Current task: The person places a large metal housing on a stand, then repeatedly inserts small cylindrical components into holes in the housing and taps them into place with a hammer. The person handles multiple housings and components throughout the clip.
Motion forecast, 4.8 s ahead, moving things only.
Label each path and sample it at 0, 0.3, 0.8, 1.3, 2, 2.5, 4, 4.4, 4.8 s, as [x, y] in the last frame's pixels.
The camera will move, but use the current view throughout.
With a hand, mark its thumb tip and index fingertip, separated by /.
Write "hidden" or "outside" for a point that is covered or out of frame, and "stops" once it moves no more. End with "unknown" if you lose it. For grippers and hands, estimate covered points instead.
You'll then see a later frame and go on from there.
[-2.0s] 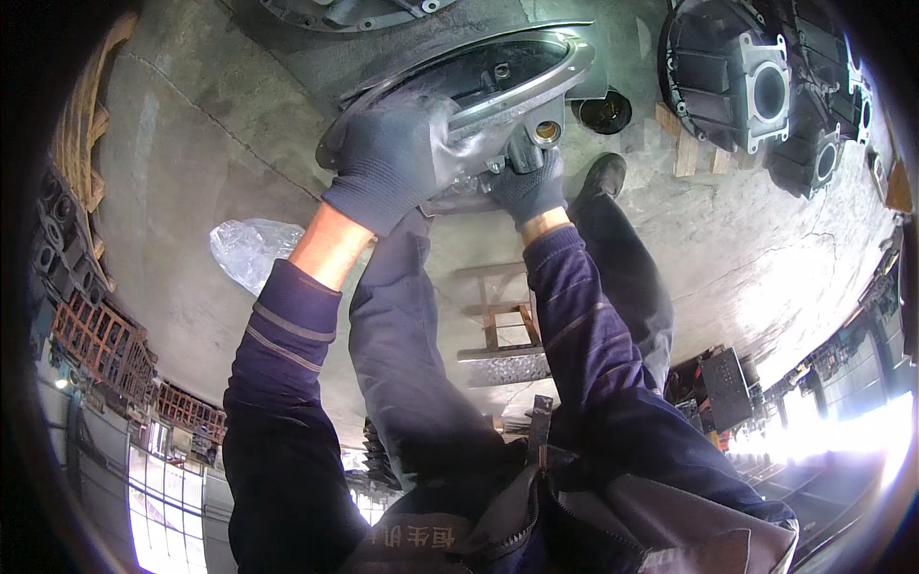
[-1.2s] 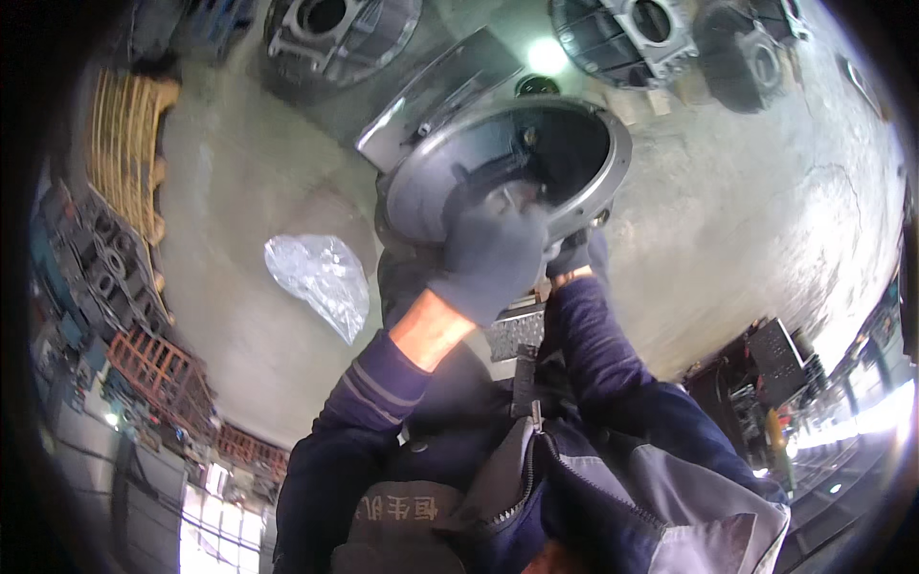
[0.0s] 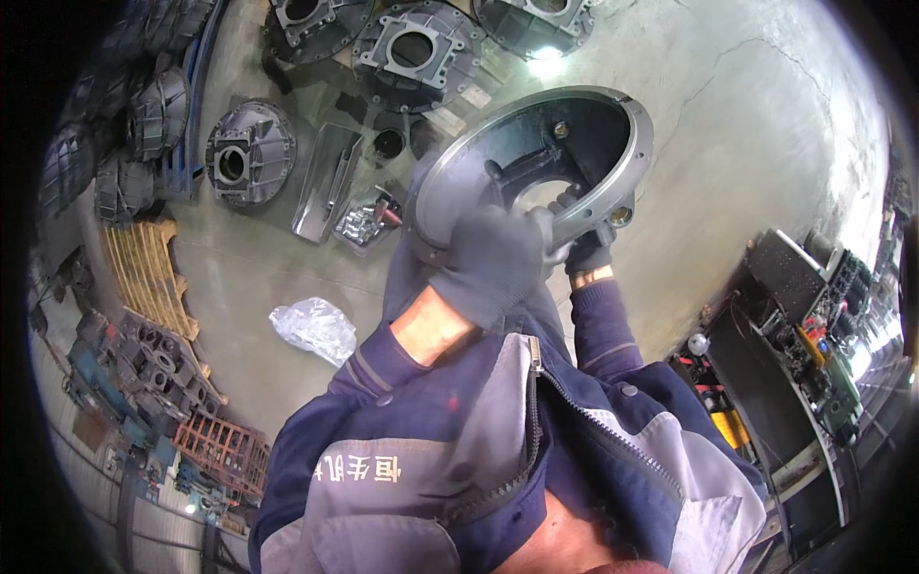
gray metal bell housing: [534, 175] [524, 143] [552, 74] [572, 14] [543, 3] [538, 6] stops
left hand: [564, 247]/[531, 226] [555, 204]/[525, 187] [594, 89]/[570, 81] [541, 56]/[525, 59] [545, 299]/[549, 308] [537, 298]/[539, 300] [499, 305]/[497, 309] [419, 354]/[423, 358] [309, 370]/[306, 371]
right hand: [591, 199]/[577, 186] [596, 177]/[580, 162] [596, 111]/[585, 100] [600, 35]/[595, 14] [564, 19]/[558, 7] [568, 31]/[560, 22] [626, 80]/[626, 73] [533, 112]/[532, 104] [386, 138]/[391, 135]

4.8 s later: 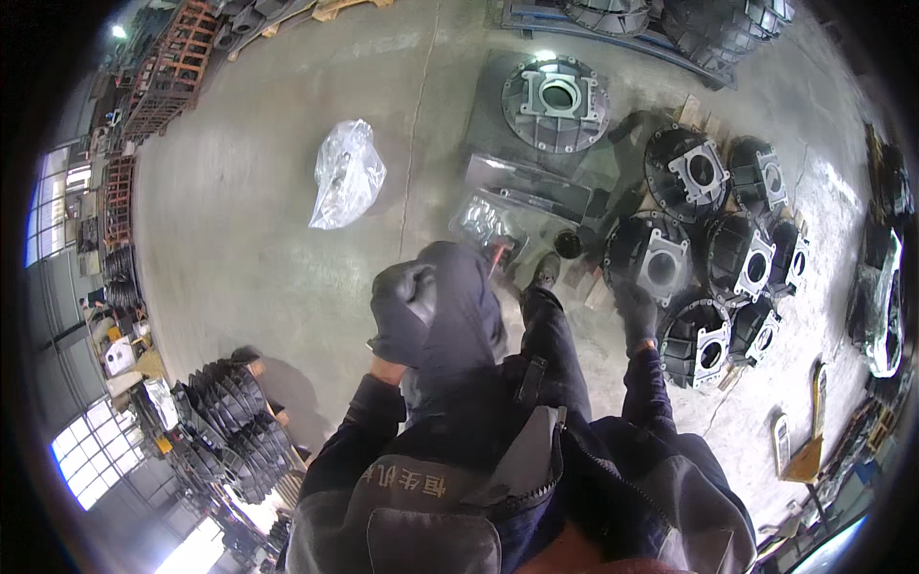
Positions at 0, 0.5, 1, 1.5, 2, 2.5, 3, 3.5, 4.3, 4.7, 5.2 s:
gray metal bell housing: [556, 103] [556, 103] [556, 105] [558, 129] [534, 209] [536, 182] [531, 172] [526, 177] [522, 175] [529, 170] [503, 179]
left hand: [428, 272]/[425, 267] [483, 165]/[481, 162] [480, 165]/[477, 164] [487, 144]/[492, 146] [543, 196]/[531, 192] [540, 169]/[530, 165] [529, 149]/[519, 151] [528, 148]/[524, 146] [522, 125]/[527, 126] [521, 133]/[518, 127] [504, 211]/[516, 210]
right hand: [620, 291]/[618, 289] [558, 150]/[565, 150] [534, 97]/[552, 103] [574, 132]/[572, 131] [571, 245]/[565, 236] [548, 204]/[541, 190] [541, 197]/[536, 184] [538, 197]/[532, 185] [498, 223]/[504, 221] [505, 217]/[510, 218] [503, 225]/[514, 218]

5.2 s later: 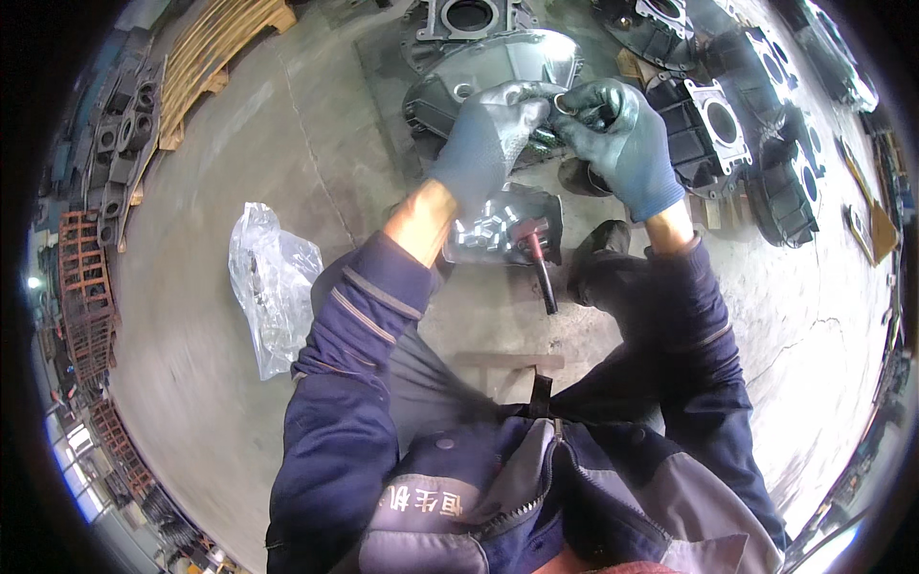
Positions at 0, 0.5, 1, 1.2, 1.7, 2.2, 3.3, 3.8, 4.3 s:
gray metal bell housing: [495, 79] [495, 79] [495, 79] [495, 79] [495, 79] [493, 98] [480, 129] [486, 129] [502, 85]
small brass-lined metal bushing: [566, 103] [558, 95] [530, 105] [533, 106] [545, 115] [589, 131] [596, 180] [597, 174] [578, 98]
left hand: [542, 105]/[557, 96] [535, 101]/[546, 89] [533, 109]/[539, 97] [529, 114]/[540, 97] [537, 120]/[544, 112] [452, 52]/[442, 57] [410, 47]/[403, 52] [423, 45]/[416, 54] [442, 51]/[436, 69]
right hand: [560, 124]/[571, 99] [555, 120]/[561, 84] [542, 126]/[544, 94] [553, 124]/[550, 90] [560, 136]/[555, 100] [594, 147]/[600, 122] [605, 183]/[609, 177] [606, 179]/[608, 173] [590, 111]/[591, 91]

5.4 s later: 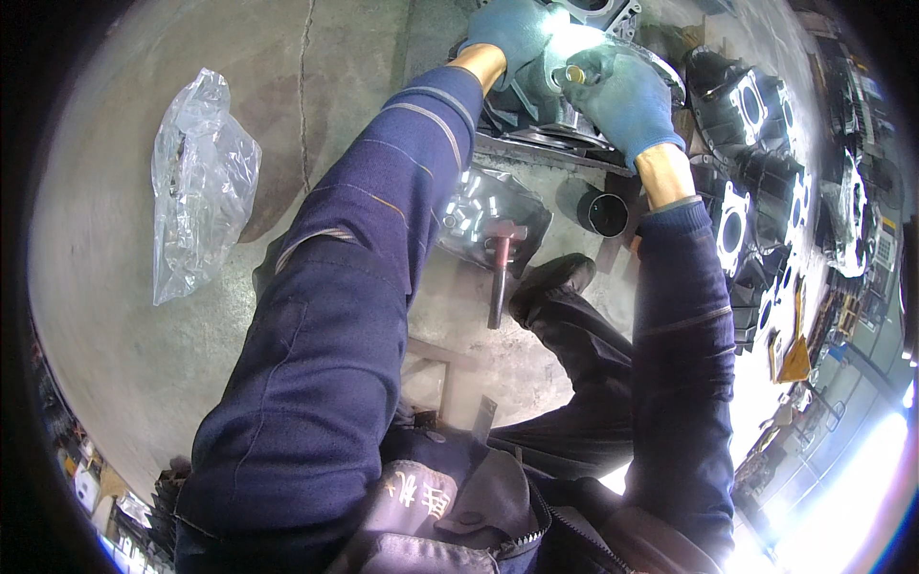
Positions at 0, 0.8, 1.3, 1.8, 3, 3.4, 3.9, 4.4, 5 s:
gray metal bell housing: [577, 95] [585, 86] [583, 88] [571, 86] [579, 92] [580, 92] [580, 92] [559, 111] [582, 93]
red-handled hammer: [501, 261] [501, 261] [497, 253] [482, 261] [699, 127] [633, 92] [669, 89] [578, 201] [450, 241]
left hand: [562, 12]/[533, 27] [558, 13]/[529, 21] [551, 7]/[518, 20] outside/[497, 11] [558, 11]/[530, 23] [557, 19]/[530, 21] [562, 12]/[537, 18] outside/[534, 5] outside/[514, 14]
right hand: [568, 82]/[578, 66] [578, 120]/[597, 93] [478, 281]/[492, 276] [466, 279]/[468, 284] [640, 200]/[632, 201] [620, 159]/[629, 170] [641, 167]/[648, 170] [548, 246]/[541, 245] [493, 223]/[498, 223]

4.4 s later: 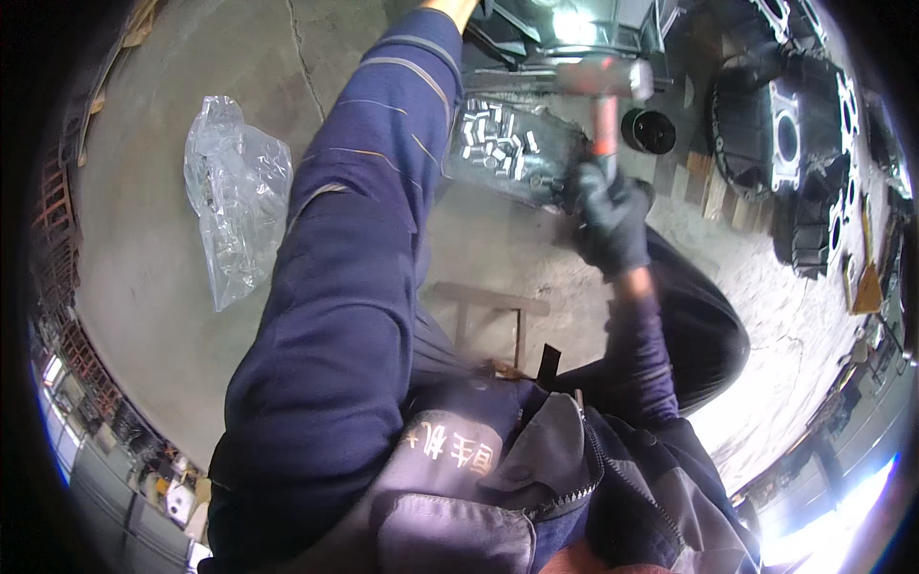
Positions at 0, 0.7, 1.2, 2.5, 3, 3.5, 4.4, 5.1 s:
gray metal bell housing: [567, 32] [579, 7] [581, 10] [589, 4] [589, 7] [533, 37] [586, 3] [587, 5]
red-handled hammer: [606, 115] [496, 185] [496, 185] [496, 185] [496, 185] [496, 185] [695, 67] hidden
right hand: [585, 169]/[580, 170] [537, 160]/[544, 160] [532, 151]/[533, 145] [545, 141]/[554, 150] outside [558, 15]/[583, 3] [663, 176]/[665, 166] [814, 50]/[809, 31]

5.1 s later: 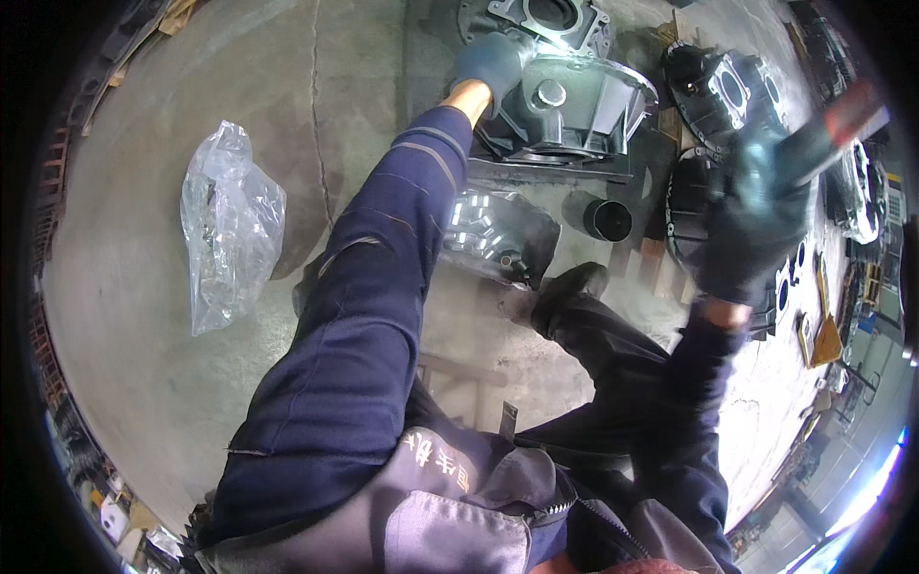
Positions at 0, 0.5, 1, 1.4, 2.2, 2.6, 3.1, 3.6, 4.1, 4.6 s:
red-handled hammer: [840, 122] [860, 141] [855, 114] [664, 66] [722, 126] [828, 67] [801, 47] [726, 52] [669, 57] [608, 139]
right hand: [740, 147]/[741, 130] [780, 143]/[780, 129] [764, 130]/[762, 121] [677, 159]/[692, 155] [670, 166]/[629, 152] [757, 122]/[758, 122] [750, 123]/[749, 124] [720, 135]/[722, 133] [693, 155]/[701, 143] [608, 218]/[623, 219]

